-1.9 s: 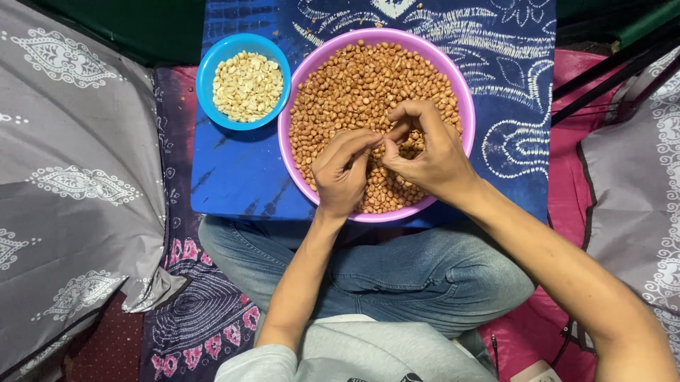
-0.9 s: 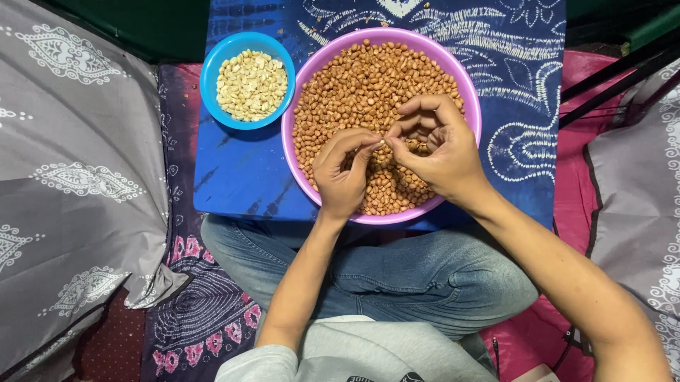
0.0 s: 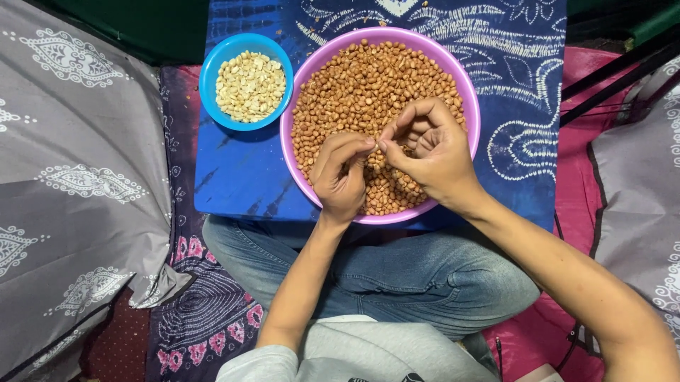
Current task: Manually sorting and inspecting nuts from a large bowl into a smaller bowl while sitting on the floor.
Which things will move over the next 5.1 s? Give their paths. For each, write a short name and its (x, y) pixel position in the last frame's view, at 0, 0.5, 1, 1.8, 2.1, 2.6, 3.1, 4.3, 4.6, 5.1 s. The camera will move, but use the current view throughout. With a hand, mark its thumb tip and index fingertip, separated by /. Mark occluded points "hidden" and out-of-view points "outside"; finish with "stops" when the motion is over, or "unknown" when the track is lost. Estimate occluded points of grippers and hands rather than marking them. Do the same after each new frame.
small peanut: (377, 144) (378, 151) (377, 145) (381, 154) (383, 159) (384, 162) (385, 162) (383, 151) (383, 150) (382, 146)
left hand: (371, 141)/(373, 144) (371, 147)/(375, 149) (374, 143)/(374, 140) (382, 155)/(380, 149) (381, 159)/(380, 155) (381, 163)/(381, 160) (384, 165)/(382, 162) (382, 150)/(383, 147) (382, 149)/(383, 148) (378, 144)/(381, 143)
right hand: (385, 146)/(404, 118) (390, 151)/(403, 123) (384, 146)/(402, 119) (389, 153)/(390, 122) (393, 157)/(385, 128) (393, 161)/(385, 124) (393, 163)/(383, 128) (389, 148)/(392, 116) stops

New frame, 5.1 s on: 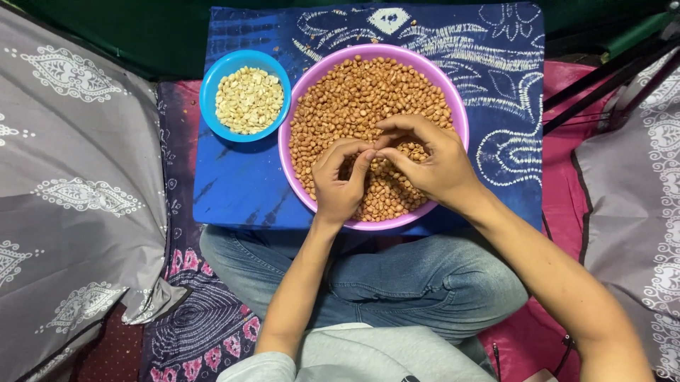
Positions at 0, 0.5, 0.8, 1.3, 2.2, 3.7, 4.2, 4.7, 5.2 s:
right hand: (382, 149)/(380, 123) (384, 159)/(383, 112) (376, 156)/(369, 119) (374, 149)/(366, 149) (382, 146)/(370, 143) (380, 152)/(380, 136) (382, 151)/(390, 139) stops

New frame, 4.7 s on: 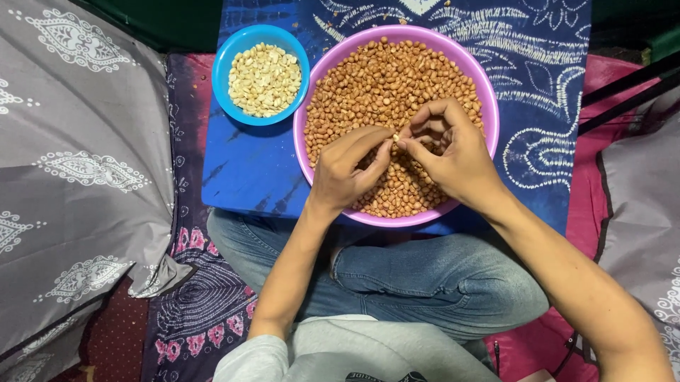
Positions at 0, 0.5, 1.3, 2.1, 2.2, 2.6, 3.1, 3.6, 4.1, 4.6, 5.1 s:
left hand: (390, 142)/(391, 133) (388, 140)/(394, 137) (391, 144)/(395, 143) (389, 143)/(395, 145) (390, 143)/(396, 144) (389, 141)/(391, 142) (388, 140)/(392, 142) (370, 134)/(378, 146) (379, 142)/(385, 137) (347, 134)/(353, 123) (377, 140)/(376, 130)
right hand: (407, 143)/(419, 120) (403, 143)/(415, 123) (404, 143)/(418, 121) (405, 142)/(418, 122) (405, 143)/(416, 122) (406, 142)/(413, 118) (404, 146)/(402, 132) (408, 145)/(404, 132) (411, 127)/(401, 120) (437, 138)/(425, 130) (410, 154)/(394, 141)

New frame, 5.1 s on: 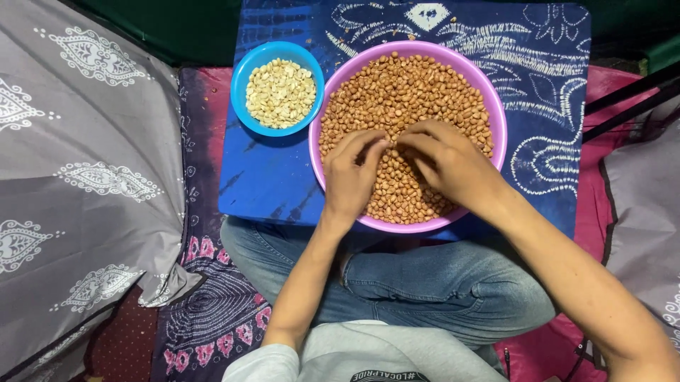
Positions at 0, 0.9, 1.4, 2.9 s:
left hand: (386, 142)/(386, 133) (348, 145)/(351, 140) (281, 112)/(286, 98) (363, 100)/(374, 74)
right hand: (419, 156)/(403, 143) (373, 146)/(385, 148) (326, 111)/(304, 109) (403, 86)/(381, 75)

